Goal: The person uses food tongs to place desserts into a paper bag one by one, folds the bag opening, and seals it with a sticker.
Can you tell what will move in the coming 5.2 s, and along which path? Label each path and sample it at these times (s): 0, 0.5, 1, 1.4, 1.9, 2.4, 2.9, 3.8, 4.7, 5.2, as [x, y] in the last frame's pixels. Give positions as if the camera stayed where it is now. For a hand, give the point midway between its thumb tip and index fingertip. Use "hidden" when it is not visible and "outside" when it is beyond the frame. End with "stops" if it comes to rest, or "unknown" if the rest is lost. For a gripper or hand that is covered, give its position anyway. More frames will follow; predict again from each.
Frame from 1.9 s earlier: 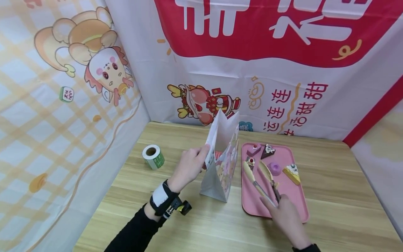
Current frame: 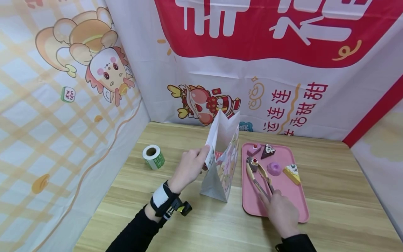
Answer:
metal food tongs with cream tips: [261, 182] [263, 182] [265, 184] [266, 184] [267, 183] [269, 181] [271, 180] [272, 161] [260, 144] [254, 145]
chocolate roll cake with cherry: [253, 165] [255, 165] [258, 165] [259, 164] [260, 162] [262, 160] [264, 158] [260, 135] [235, 118] [229, 122]
right hand: [264, 199] [265, 201] [267, 203] [268, 203] [269, 201] [271, 201] [272, 199] [275, 180] [269, 162] [264, 157]

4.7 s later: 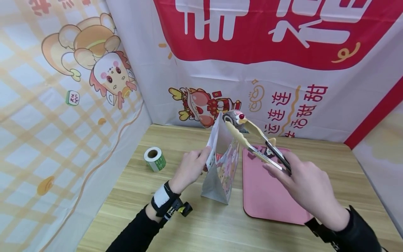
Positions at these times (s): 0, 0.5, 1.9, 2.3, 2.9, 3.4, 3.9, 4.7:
metal food tongs with cream tips: [259, 146] [254, 147] [273, 145] [292, 167] [310, 197] [305, 197] [301, 194] [298, 192]
chocolate roll cake with cherry: [235, 120] [229, 124] [221, 148] stops
right hand: [268, 164] [263, 159] [281, 168] [300, 190] [313, 217] [307, 216] [302, 211] [300, 209]

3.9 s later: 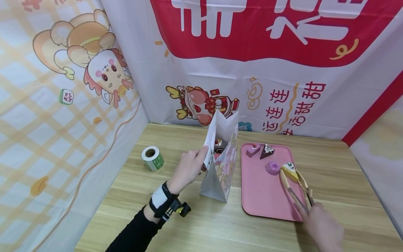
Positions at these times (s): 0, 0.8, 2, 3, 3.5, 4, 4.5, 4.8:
metal food tongs with cream tips: [299, 192] [297, 190] [298, 192] [298, 184] [292, 172] [287, 162] [280, 146] [271, 141]
yellow cake slice: [290, 172] [290, 172] [290, 172] [290, 162] [283, 148] [274, 135] [265, 119] [254, 113]
right hand: [301, 209] [299, 207] [301, 210] [301, 203] [297, 194] [291, 186] [288, 172] [280, 166]

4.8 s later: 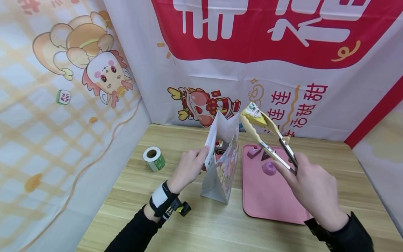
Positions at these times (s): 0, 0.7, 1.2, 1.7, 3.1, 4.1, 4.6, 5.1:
metal food tongs with cream tips: [271, 142] [248, 140] [248, 142] [251, 143] [285, 164] [282, 182] [279, 184] [279, 184]
yellow cake slice: [254, 115] [227, 118] [229, 124] [230, 127] [226, 147] stops
right hand: [280, 168] [260, 163] [261, 164] [264, 164] [291, 185] [285, 200] stops

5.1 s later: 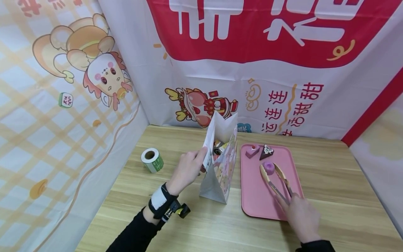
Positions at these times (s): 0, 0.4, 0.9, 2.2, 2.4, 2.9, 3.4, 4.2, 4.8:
metal food tongs with cream tips: [278, 183] [277, 183] [279, 183] [280, 183] [280, 181] [279, 172] [277, 162] [264, 146] [247, 144]
round purple dessert: [269, 167] [269, 167] [270, 167] [271, 165] [271, 162] [268, 151] [265, 138] [245, 119] [226, 122]
right hand: [282, 202] [282, 203] [282, 202] [282, 201] [282, 201] [283, 194] [282, 185] [272, 172] [257, 166]

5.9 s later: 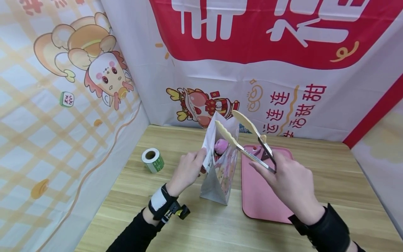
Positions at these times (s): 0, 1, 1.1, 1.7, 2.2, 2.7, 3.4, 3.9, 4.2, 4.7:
metal food tongs with cream tips: [249, 143] [282, 170] [280, 172] [280, 172] [277, 168] [277, 167] [278, 171] [280, 170] [280, 164] [275, 150]
chocolate cake slice with white topping: [269, 153] [269, 153] [269, 153] [269, 153] [269, 152] [270, 151] [269, 153] [272, 150] [269, 141] [261, 123]
right hand: [258, 165] [282, 188] [280, 189] [281, 190] [277, 185] [278, 184] [279, 188] [282, 188] [282, 183] [280, 175]

